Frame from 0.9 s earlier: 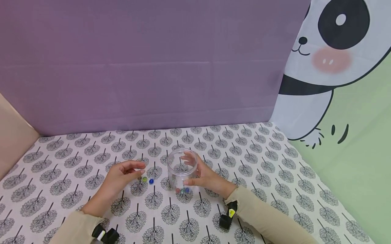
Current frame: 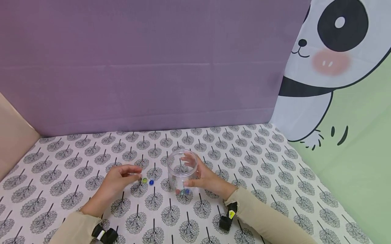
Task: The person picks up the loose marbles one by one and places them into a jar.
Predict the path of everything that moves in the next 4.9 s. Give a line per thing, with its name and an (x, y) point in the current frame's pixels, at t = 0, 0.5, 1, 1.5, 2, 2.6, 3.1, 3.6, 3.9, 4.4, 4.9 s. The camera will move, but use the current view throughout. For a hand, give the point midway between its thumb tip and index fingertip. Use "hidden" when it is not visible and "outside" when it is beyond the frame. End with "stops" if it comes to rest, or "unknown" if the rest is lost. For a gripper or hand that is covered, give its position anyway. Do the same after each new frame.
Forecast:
clear glass marble: (140, 180) (140, 180) (139, 179) (140, 179) (140, 179) (141, 176) (144, 172) (147, 169) (149, 167) (152, 165) (156, 162)
left hand: (138, 171) (138, 174) (138, 178) (137, 179) (138, 178) (139, 174) (141, 171) (145, 168) (147, 166) (150, 164) (153, 161)

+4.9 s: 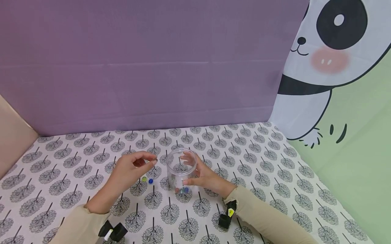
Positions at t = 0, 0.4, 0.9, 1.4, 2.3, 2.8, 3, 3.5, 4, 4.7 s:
clear glass marble: (155, 161) (159, 159) (163, 159) (166, 160) (171, 160) (173, 158) hidden hidden hidden hidden
left hand: (152, 160) (155, 158) (159, 159) (162, 159) (167, 158) (168, 158) (167, 157) (165, 158) (159, 158) (150, 160)

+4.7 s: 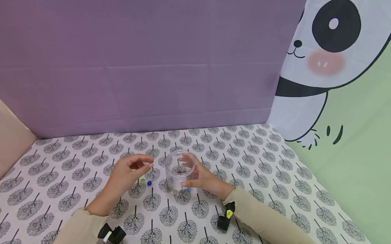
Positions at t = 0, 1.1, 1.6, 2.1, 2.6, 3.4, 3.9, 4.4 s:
left hand: (149, 162) (143, 166) (142, 167) (142, 170) (142, 173) (141, 178) stops

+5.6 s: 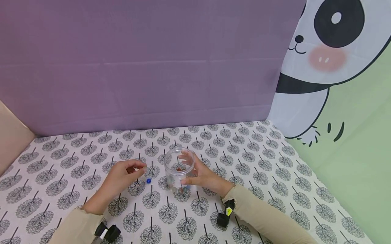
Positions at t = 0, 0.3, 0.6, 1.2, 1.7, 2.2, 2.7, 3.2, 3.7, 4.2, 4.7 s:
yellow-green marble: (145, 169) (146, 165) (147, 164) (149, 161) (152, 160) (154, 159) (156, 157) (159, 158) (164, 158) (168, 158) (169, 158)
left hand: (143, 167) (144, 163) (145, 161) (147, 160) (149, 159) (151, 158) (152, 157) (155, 156) (161, 157) (165, 158) (166, 158)

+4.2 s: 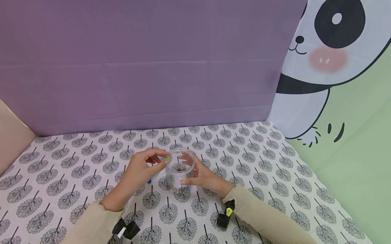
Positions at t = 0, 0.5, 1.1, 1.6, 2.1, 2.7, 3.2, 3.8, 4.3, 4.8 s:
left hand: (165, 158) (166, 158) (166, 158) (166, 158) (159, 159) (152, 164) (150, 168) (146, 172) (146, 175) (147, 179)

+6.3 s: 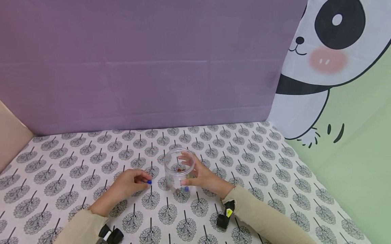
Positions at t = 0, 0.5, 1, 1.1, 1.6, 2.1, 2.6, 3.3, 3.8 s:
dark blue marble: (149, 182) (149, 180) (149, 177) (149, 176) (149, 173) (149, 171) (150, 168) (154, 164) (157, 162)
left hand: (147, 182) (147, 180) (147, 177) (147, 176) (147, 172) (148, 171) (148, 168) (151, 165) (153, 162)

